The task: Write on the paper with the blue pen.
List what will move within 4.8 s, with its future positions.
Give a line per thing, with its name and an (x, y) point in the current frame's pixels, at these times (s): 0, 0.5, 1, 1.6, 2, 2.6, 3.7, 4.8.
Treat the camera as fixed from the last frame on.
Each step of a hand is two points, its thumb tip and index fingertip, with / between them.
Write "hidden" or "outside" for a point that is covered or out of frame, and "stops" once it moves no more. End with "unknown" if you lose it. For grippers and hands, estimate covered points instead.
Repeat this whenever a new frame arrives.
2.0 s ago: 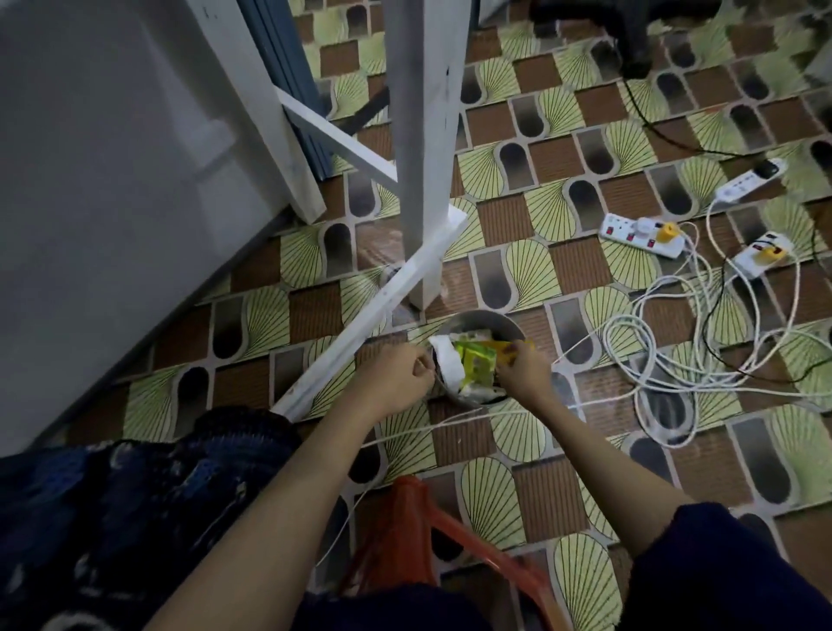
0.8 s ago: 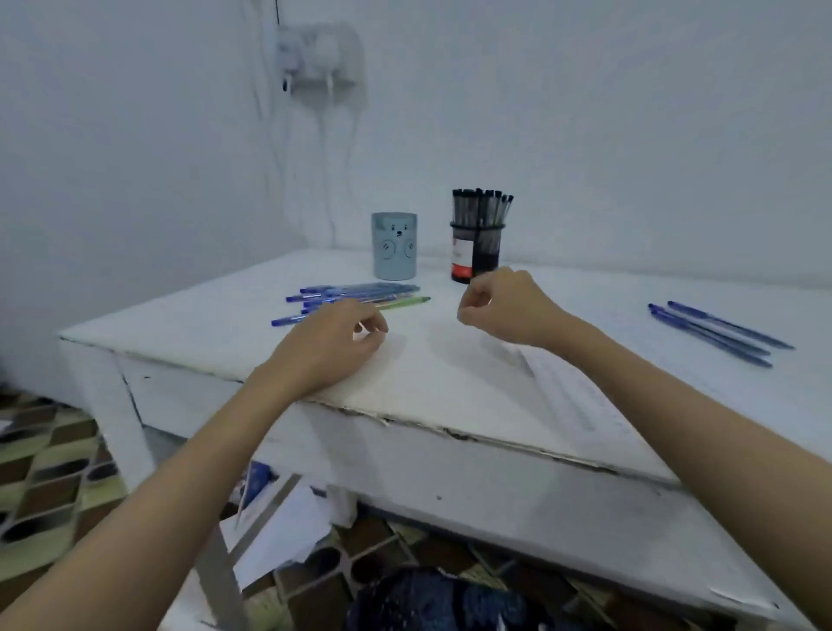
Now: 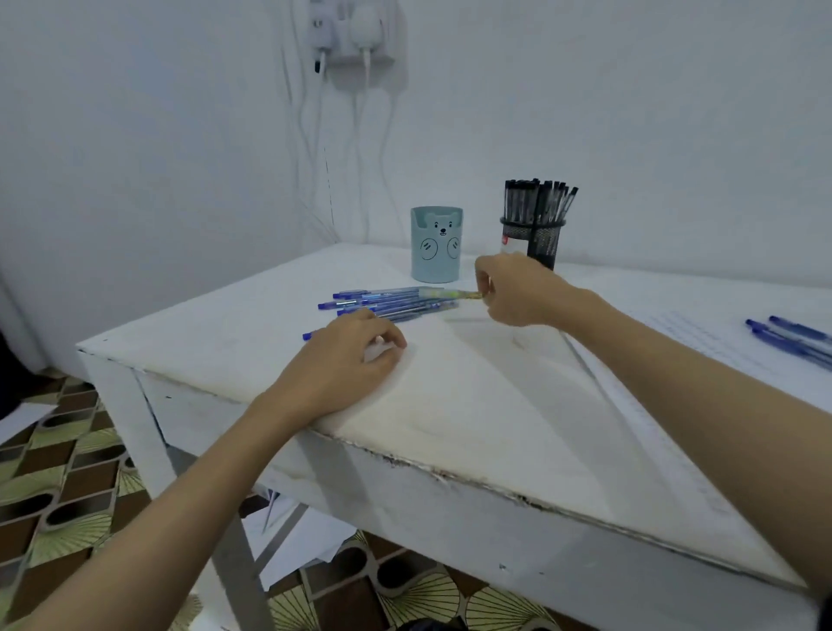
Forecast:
green patterned pen: (458, 295) (751, 267) outside outside outside outside outside hidden
sheet of paper with handwriting: (689, 390) (689, 390) (719, 436) (728, 435) (753, 426) stops
left hand: (398, 345)/(407, 345) (610, 333)/(612, 337) (697, 344)/(700, 331) (695, 347)/(696, 333) (696, 346)/(695, 332) (694, 347)/(694, 333) (716, 329)/(716, 322) unknown
right hand: (493, 292)/(483, 290) (693, 260)/(721, 283) (748, 310)/(773, 337) (770, 344)/(809, 342) (773, 341)/(815, 339) (780, 341)/(816, 335) (762, 305)/(774, 324) unknown

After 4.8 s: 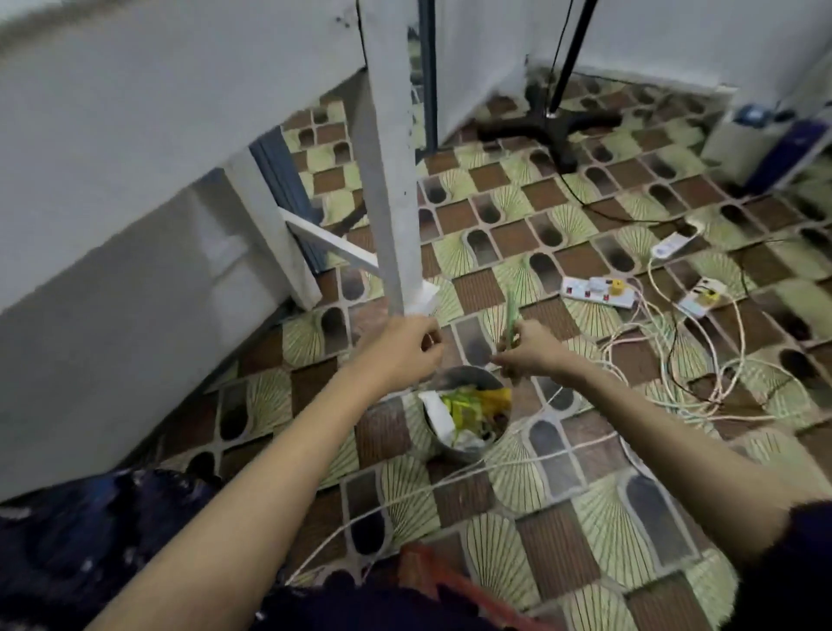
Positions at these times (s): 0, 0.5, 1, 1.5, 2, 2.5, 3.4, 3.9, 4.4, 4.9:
left hand: (446, 339)/(442, 346) (425, 418)/(424, 421) (379, 303)/(380, 304) unknown
right hand: (493, 357)/(504, 352) (476, 415)/(487, 414) (404, 289)/(412, 299) unknown

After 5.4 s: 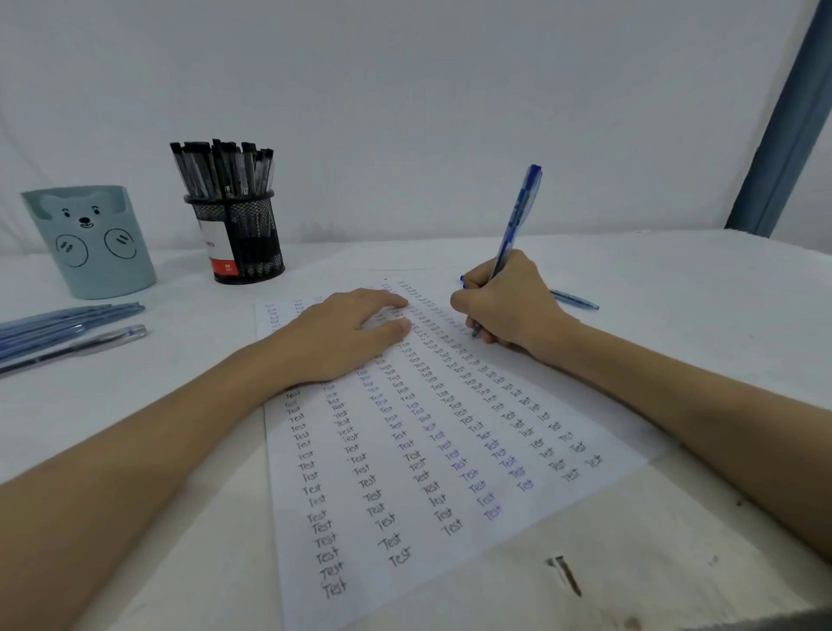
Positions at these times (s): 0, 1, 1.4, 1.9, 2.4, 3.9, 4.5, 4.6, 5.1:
blue click pen: (507, 247) (510, 247) (530, 232) (512, 250) (491, 266) hidden hidden hidden hidden
clear pen with dark refill: (71, 350) (71, 350) (71, 350) (71, 350) (71, 350) (67, 354) (365, 231) (408, 241) (558, 229)
clear pen cap: hidden hidden hidden hidden hidden outside (270, 299) (329, 299) (352, 280)
sheet of paper with handwriting: (416, 419) (416, 419) (416, 419) (416, 419) (416, 419) (416, 419) (416, 419) (416, 419) (394, 406)
left hand: (411, 317)/(416, 297) (412, 316)/(415, 296) (411, 317)/(414, 296) (406, 316)/(408, 298) (407, 316)/(409, 297) outside (291, 293)/(302, 303) (340, 289)/(345, 327) (364, 275)/(344, 315)
right hand: (466, 301)/(485, 302) (469, 294)/(485, 296) (472, 272)/(491, 283) (488, 234)/(474, 254) (492, 267)/(482, 282) (65, 338)/(58, 335) (290, 236)/(299, 238) (343, 235)/(373, 247) (492, 238)/(487, 258)

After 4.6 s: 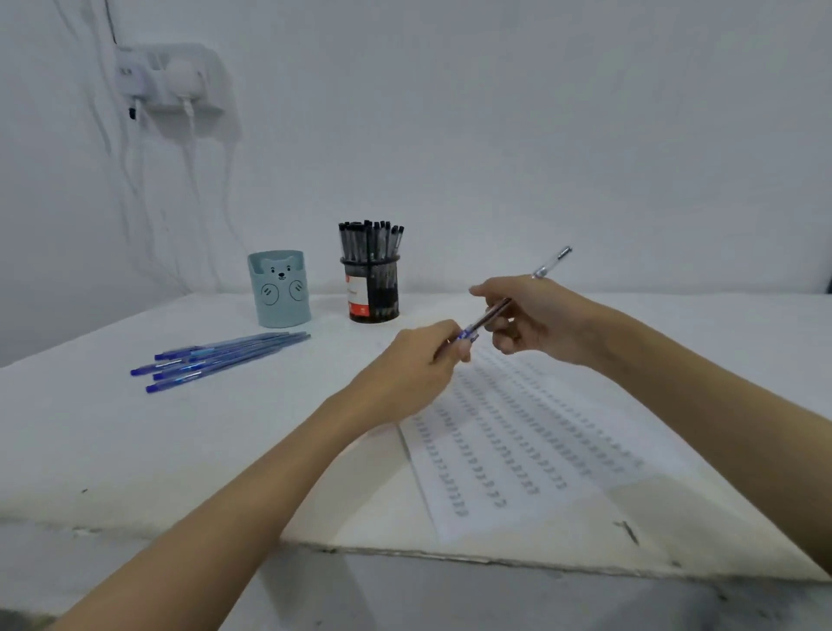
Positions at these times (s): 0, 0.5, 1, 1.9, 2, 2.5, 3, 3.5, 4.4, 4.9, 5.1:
clear pen with dark refill: (510, 299) (646, 292) (573, 308) (572, 308) (570, 306) (571, 306) (585, 303) (607, 305) (586, 300) (621, 330) (642, 368)
clear pen cap: (459, 338) (482, 324) (523, 346) (515, 349) (515, 348) (515, 350) (515, 348) (519, 339) (547, 329) (650, 378) (665, 378)
sheet of paper with handwriting: (507, 429) (500, 422) (490, 432) (497, 436) (497, 436) (497, 436) (497, 436) (497, 436) (497, 436) (494, 427) (487, 425)
left hand: (468, 332)/(469, 358) (476, 322)/(461, 351) (517, 343)/(497, 368) (516, 342)/(495, 363) (515, 341)/(496, 362) (514, 343)/(496, 365) (513, 344)/(496, 366) (515, 342)/(521, 356) (540, 325)/(543, 358) (517, 368)/(507, 348) (514, 365)/(511, 346)
right hand: (470, 295)/(492, 305) (578, 300)/(573, 316) (534, 339)/(547, 341) (540, 340)/(555, 345) (542, 342)/(556, 344) (541, 339)/(548, 343) (548, 334)/(555, 341) (548, 291)/(550, 323) (526, 294)/(534, 325) (568, 325)/(631, 324) (570, 343)/(616, 339)

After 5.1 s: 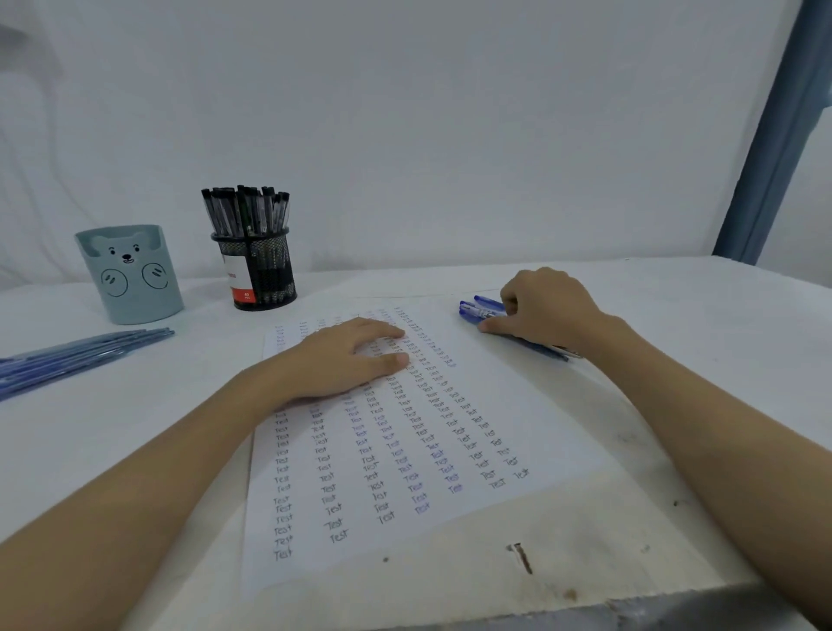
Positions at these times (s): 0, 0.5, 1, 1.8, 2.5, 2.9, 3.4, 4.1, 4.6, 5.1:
clear pen with dark refill: (546, 343) (559, 354) stops
blue click pen: hidden hidden (53, 364) (79, 305) (497, 280) (502, 272) (472, 290) stops
sheet of paper with handwriting: (383, 423) (385, 393) (385, 393) (385, 393) (387, 414) (377, 441) stops
left hand: (411, 352)/(413, 329) (360, 333)/(364, 315) outside outside (385, 362)/(390, 349) (388, 396)/(381, 369) (396, 390)/(390, 352) stops
right hand: (476, 320)/(521, 313) (477, 262)/(502, 278) (79, 347)/(78, 356) (85, 302)/(58, 289) (528, 200)/(519, 258) (496, 243)/(445, 297) (431, 309)/(434, 326) (440, 332)/(463, 337) (447, 340)/(462, 337) (449, 338)/(462, 337)

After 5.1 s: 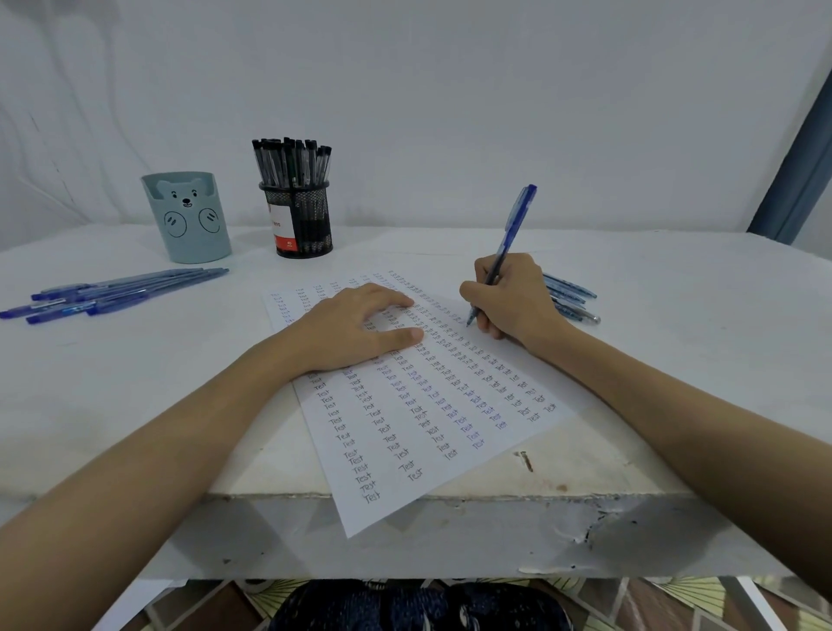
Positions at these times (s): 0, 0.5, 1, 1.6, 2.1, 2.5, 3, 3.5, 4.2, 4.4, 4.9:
blue click pen: (502, 254) (505, 253) (504, 254) (511, 250) (509, 254) (529, 266) (525, 310) hidden hidden hidden hidden
blue click pen: (156, 291) (156, 291) (156, 291) (156, 291) (156, 291) (156, 291) (156, 291) (129, 296) (94, 302) (102, 290) (262, 227)
sheet of paper with handwriting: (406, 377) (406, 377) (406, 377) (397, 379) (394, 376) (394, 377) (386, 376) (398, 340) stops
left hand: (425, 331)/(419, 303) (422, 331)/(419, 304) (423, 331)/(421, 303) (420, 334)/(421, 307) (421, 327)/(418, 305) (420, 327)/(418, 305) (407, 326)/(411, 302) (232, 324)/(241, 304) (46, 346)/(58, 335) (44, 346)/(56, 335) (139, 326)/(157, 319)
right hand: (475, 292)/(487, 291) (476, 293)/(493, 289) (477, 293)/(494, 288) (506, 220)/(502, 258) (502, 228)/(483, 228) (514, 219)/(486, 246) (504, 290)/(507, 289) (371, 239)/(378, 253) (113, 291)/(105, 288) (112, 276)/(92, 268) (261, 144)/(266, 173)

